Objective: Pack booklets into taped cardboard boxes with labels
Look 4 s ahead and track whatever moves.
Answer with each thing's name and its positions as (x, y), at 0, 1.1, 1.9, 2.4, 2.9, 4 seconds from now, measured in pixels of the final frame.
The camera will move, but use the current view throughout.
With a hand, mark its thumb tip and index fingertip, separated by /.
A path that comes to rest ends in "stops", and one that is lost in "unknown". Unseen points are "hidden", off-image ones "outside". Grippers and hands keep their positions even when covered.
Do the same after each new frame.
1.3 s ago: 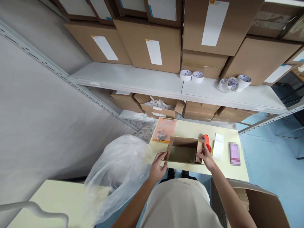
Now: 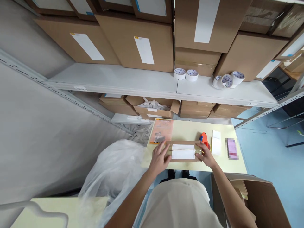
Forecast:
small cardboard box with white label: (183, 151) (186, 141) (191, 151) (187, 154) (187, 154) (189, 150)
orange and blue tape dispenser: (204, 140) (204, 141) (198, 140) (197, 144) (197, 146) (212, 146)
left hand: (169, 155)/(170, 144) (184, 151)/(177, 137) (189, 155)/(183, 138) (185, 139)/(185, 143) (168, 150)/(170, 153) (181, 162)/(184, 140)
right hand: (196, 154)/(196, 145) (197, 145)/(202, 137) (201, 134)/(199, 136) (200, 139)/(200, 140) (198, 142)/(198, 144) (214, 143)/(213, 144)

